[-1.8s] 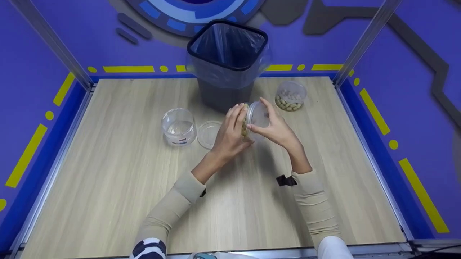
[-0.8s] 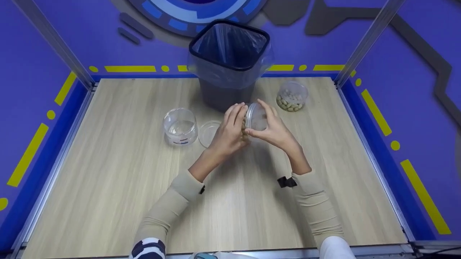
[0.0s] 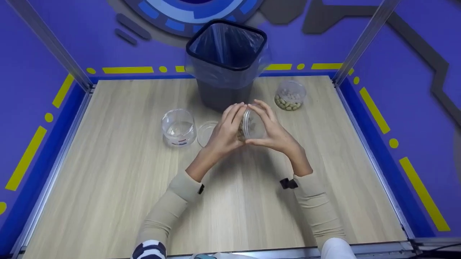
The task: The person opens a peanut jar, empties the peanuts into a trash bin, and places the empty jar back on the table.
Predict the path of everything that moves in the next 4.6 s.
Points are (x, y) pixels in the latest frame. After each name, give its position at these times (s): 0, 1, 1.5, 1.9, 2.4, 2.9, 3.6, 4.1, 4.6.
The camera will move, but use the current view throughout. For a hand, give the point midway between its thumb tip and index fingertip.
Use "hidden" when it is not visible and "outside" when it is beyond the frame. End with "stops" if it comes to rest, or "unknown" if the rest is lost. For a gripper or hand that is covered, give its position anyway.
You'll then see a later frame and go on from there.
clear plastic peanut jar: (242, 124) (243, 124) (241, 123) (242, 123) (240, 123) (240, 125) (236, 125) (231, 123) (229, 123)
clear round plastic lid: (254, 124) (254, 123) (253, 122) (255, 119) (254, 119) (253, 123) (272, 124) (280, 131) (279, 130)
left hand: (249, 127) (248, 126) (249, 126) (247, 125) (247, 126) (248, 129) (237, 129) (231, 128) (229, 128)
right hand: (251, 126) (252, 123) (251, 124) (254, 119) (253, 119) (251, 123) (270, 123) (280, 130) (285, 132)

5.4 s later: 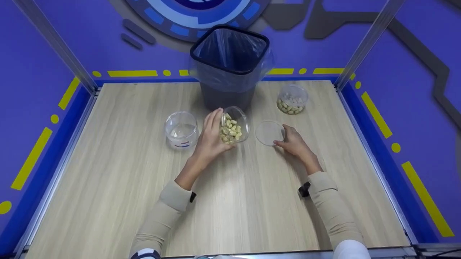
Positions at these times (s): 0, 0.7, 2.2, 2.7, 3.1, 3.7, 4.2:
clear plastic peanut jar: (232, 127) (229, 125) (218, 122) (216, 121) (209, 109) (201, 76) (207, 40)
left hand: (232, 131) (229, 130) (218, 127) (216, 126) (210, 113) (202, 82) (210, 43)
right hand: (282, 136) (285, 138) (258, 69) stops

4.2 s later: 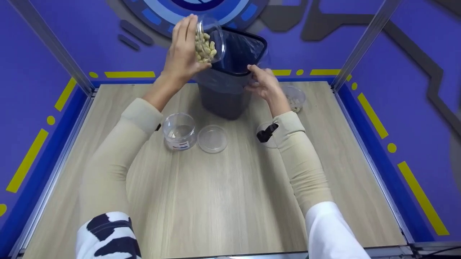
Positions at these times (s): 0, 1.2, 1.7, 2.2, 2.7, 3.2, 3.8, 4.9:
clear plastic peanut jar: (205, 41) (201, 36) (201, 35) (203, 34) (204, 31) (211, 42) (214, 42) (206, 35)
left hand: (208, 45) (203, 37) (202, 33) (205, 31) (206, 30) (211, 33) (216, 33) (206, 30)

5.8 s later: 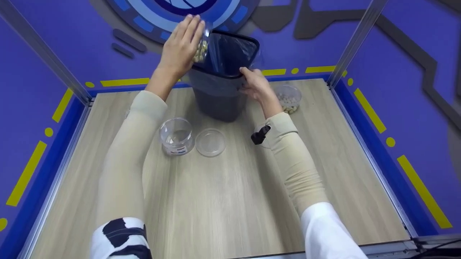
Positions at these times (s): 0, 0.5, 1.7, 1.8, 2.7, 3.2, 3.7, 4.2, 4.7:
clear plastic peanut jar: (200, 43) (199, 43) (203, 37) (202, 36) (201, 33) (199, 34) (200, 37) stops

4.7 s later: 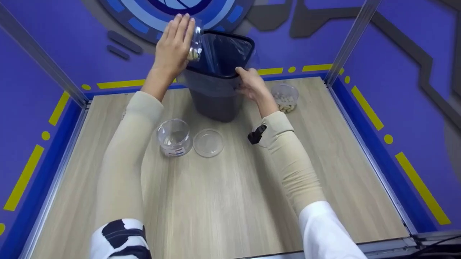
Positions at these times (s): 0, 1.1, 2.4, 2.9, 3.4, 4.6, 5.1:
clear plastic peanut jar: (194, 41) (196, 41) (194, 39) (198, 40) (193, 44) (189, 95) (207, 119)
left hand: (193, 38) (196, 39) (195, 33) (196, 34) (192, 39) (188, 102) (206, 125)

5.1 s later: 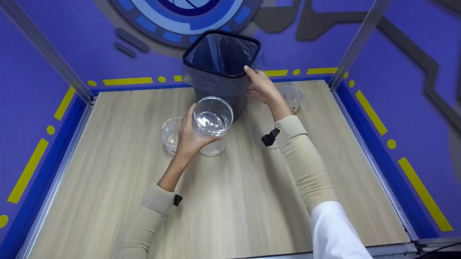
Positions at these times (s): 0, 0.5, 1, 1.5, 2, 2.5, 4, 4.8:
clear plastic peanut jar: (212, 118) (224, 127) (234, 133) (241, 133) (244, 134) (243, 132) stops
left hand: (211, 123) (223, 133) (232, 138) (240, 139) (243, 139) (241, 138) (270, 133) (282, 115)
right hand: (251, 73) (261, 102) (266, 125) (271, 133) (274, 132) (275, 133) (301, 136) (308, 126)

